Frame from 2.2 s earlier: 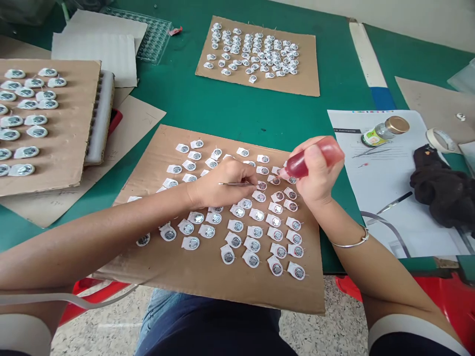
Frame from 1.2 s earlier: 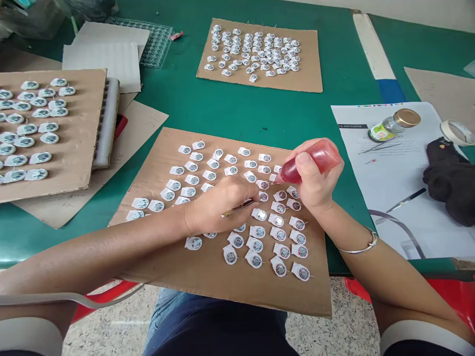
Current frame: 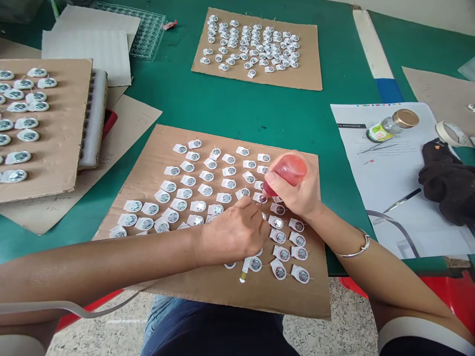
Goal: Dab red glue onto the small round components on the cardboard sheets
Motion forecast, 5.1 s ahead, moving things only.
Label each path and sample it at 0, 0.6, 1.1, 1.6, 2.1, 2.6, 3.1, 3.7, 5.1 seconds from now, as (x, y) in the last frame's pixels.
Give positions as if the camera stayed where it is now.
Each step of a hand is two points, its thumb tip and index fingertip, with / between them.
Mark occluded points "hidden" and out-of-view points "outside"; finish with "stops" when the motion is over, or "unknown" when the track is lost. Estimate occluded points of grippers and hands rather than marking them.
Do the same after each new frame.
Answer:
red glue squeeze bottle: (285, 173) (286, 172) (289, 170) (290, 169) (291, 174) (303, 165) (323, 192) (310, 191) (307, 191)
thin metal tweezers with yellow end: (248, 257) (248, 257) (247, 256) (246, 255) (246, 255) (241, 226) (236, 211) (235, 213) (232, 212)
left hand: (262, 222)/(255, 230) (262, 221)/(254, 229) (261, 219)/(254, 227) (261, 218)/(254, 226) (259, 219)/(252, 228) (254, 212)/(253, 221) (252, 207)/(258, 214) stops
right hand: (264, 174)/(273, 172) (265, 171)/(275, 172) (267, 170)/(277, 168) (269, 171)/(280, 169) (268, 177)/(279, 173) (279, 166)/(290, 163) (304, 190)/(314, 179) (290, 189)/(294, 184) (286, 191)/(293, 185)

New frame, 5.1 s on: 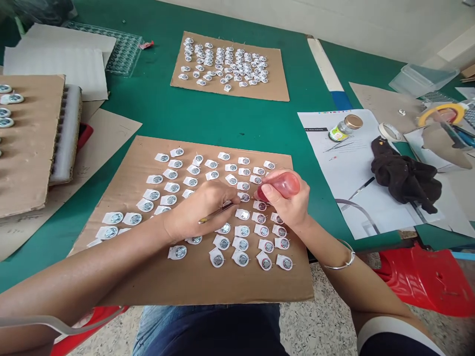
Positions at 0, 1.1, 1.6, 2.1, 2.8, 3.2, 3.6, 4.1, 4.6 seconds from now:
red glue squeeze bottle: (279, 186) (277, 188) (274, 189) (274, 189) (299, 168) (290, 176) (265, 190) (259, 192) (260, 191)
thin metal tweezers with yellow end: (216, 213) (218, 211) (218, 211) (217, 212) (211, 248) (217, 249) (224, 278) stops
left hand: (233, 206)/(240, 209) (234, 207)/(239, 211) (233, 207)/(239, 211) (234, 207)/(239, 211) (234, 233)/(238, 237) (235, 235)/(239, 242) (238, 243)/(235, 251) stops
right hand: (262, 187)/(267, 182) (261, 189)/(265, 185) (257, 191)/(261, 185) (257, 191)/(261, 186) (292, 157)/(285, 162) (284, 166)/(276, 167) (245, 193)/(254, 190) stops

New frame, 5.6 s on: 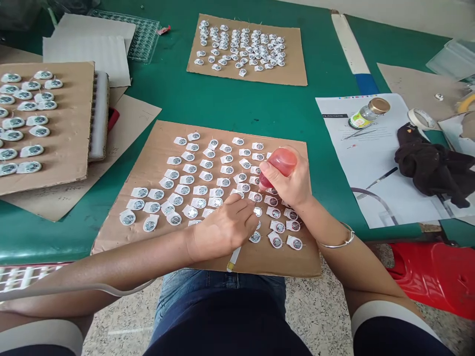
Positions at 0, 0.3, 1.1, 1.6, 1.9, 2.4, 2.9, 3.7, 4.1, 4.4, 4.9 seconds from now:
red glue squeeze bottle: (278, 165) (279, 166) (325, 168) (310, 201) (305, 201) (302, 201) (302, 202) (300, 203) (298, 204) (296, 205) (347, 180)
thin metal tweezers with yellow end: (237, 249) (238, 248) (235, 210) (230, 210) (230, 211) (231, 212) (230, 211) (231, 210) (231, 207) (232, 205) (222, 194)
left hand: (249, 218)/(247, 225) (250, 217)/(247, 226) (248, 207)/(253, 213) (250, 206)/(252, 210) (248, 207)/(249, 213) (248, 207)/(250, 213) (245, 207)/(248, 215) (244, 207)/(248, 213) (243, 207)/(251, 210) (244, 206)/(251, 208) (247, 199)/(250, 201)
right hand: (259, 164)/(270, 168) (260, 165)/(273, 167) (297, 171)/(308, 149) (298, 199)/(303, 191) (290, 199)/(296, 192) (288, 200)/(295, 192) (288, 201)/(294, 193) (288, 201)/(294, 193) (285, 203)/(289, 194) (283, 204)/(287, 194) (363, 172)/(335, 169)

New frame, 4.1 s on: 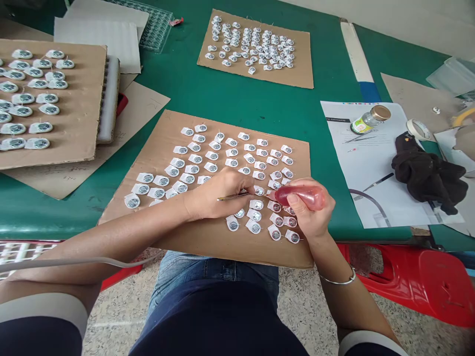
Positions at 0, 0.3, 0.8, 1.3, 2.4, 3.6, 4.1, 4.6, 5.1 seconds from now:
red glue squeeze bottle: (300, 197) (298, 197) (348, 177) (313, 171) (282, 185) (287, 182) (290, 188) (291, 190) (290, 193)
thin metal tweezers with yellow end: (235, 197) (235, 195) (228, 183) (233, 230) (245, 267) (242, 262) (238, 256) (235, 250) (229, 222)
left hand: (246, 197)/(254, 201) (247, 196)/(254, 199) (251, 189)/(254, 192) (252, 218)/(255, 225) (260, 232)/(253, 237) (253, 226)/(251, 231) (253, 224)/(248, 234) (251, 222)/(245, 232) (252, 214)/(255, 220)
right hand: (287, 195)/(292, 187) (285, 197)/(290, 187) (363, 169)/(337, 166) (308, 163)/(301, 164) (264, 187)/(269, 187) (268, 182)/(273, 184) (269, 191)/(276, 187) (270, 193)/(277, 189) (269, 197)/(276, 193)

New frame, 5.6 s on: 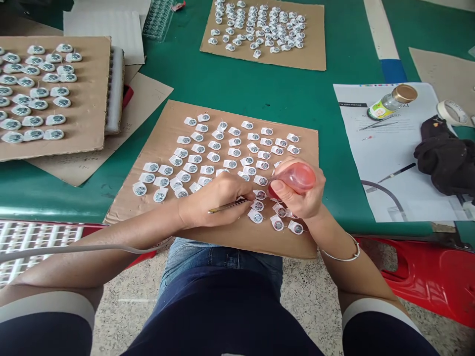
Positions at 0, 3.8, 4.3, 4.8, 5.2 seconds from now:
red glue squeeze bottle: (292, 181) (331, 136) (320, 172) (305, 180) (287, 186)
thin metal tweezers with yellow end: (227, 206) (126, 150) (223, 235) (224, 240) (230, 261)
left hand: (249, 201)/(253, 205) (188, 151)/(187, 146) (244, 219)/(251, 222) (244, 220)/(246, 229) (247, 229)/(244, 234)
right hand: (271, 184)/(277, 182) (353, 115)/(328, 135) (314, 163)/(303, 166) (291, 176)/(288, 175) (266, 187)/(269, 184)

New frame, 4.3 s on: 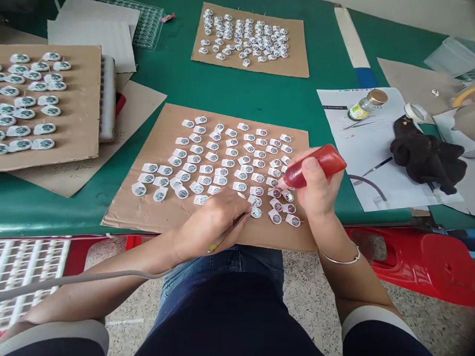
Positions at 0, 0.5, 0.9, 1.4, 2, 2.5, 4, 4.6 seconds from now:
red glue squeeze bottle: (313, 166) (300, 174) (284, 181) (281, 183) (284, 180) (288, 183) (288, 191) (289, 192)
thin metal tweezers with yellow end: (227, 233) (228, 238) (234, 259) (234, 260) (235, 259) (231, 250) (226, 215) (226, 214)
left hand: (246, 216)/(253, 219) (246, 217)/(248, 226) (249, 226)/(246, 232) (249, 226)/(245, 232) (247, 225)/(245, 233) (245, 221)/(245, 231) (244, 209)/(249, 215) (242, 210)/(251, 214)
right hand: (307, 158)/(298, 162) (288, 172)/(285, 172) (265, 184)/(267, 181) (262, 184)/(267, 183) (265, 180)/(270, 180) (267, 184)/(274, 182) (266, 193)/(273, 189) (268, 193)/(275, 190)

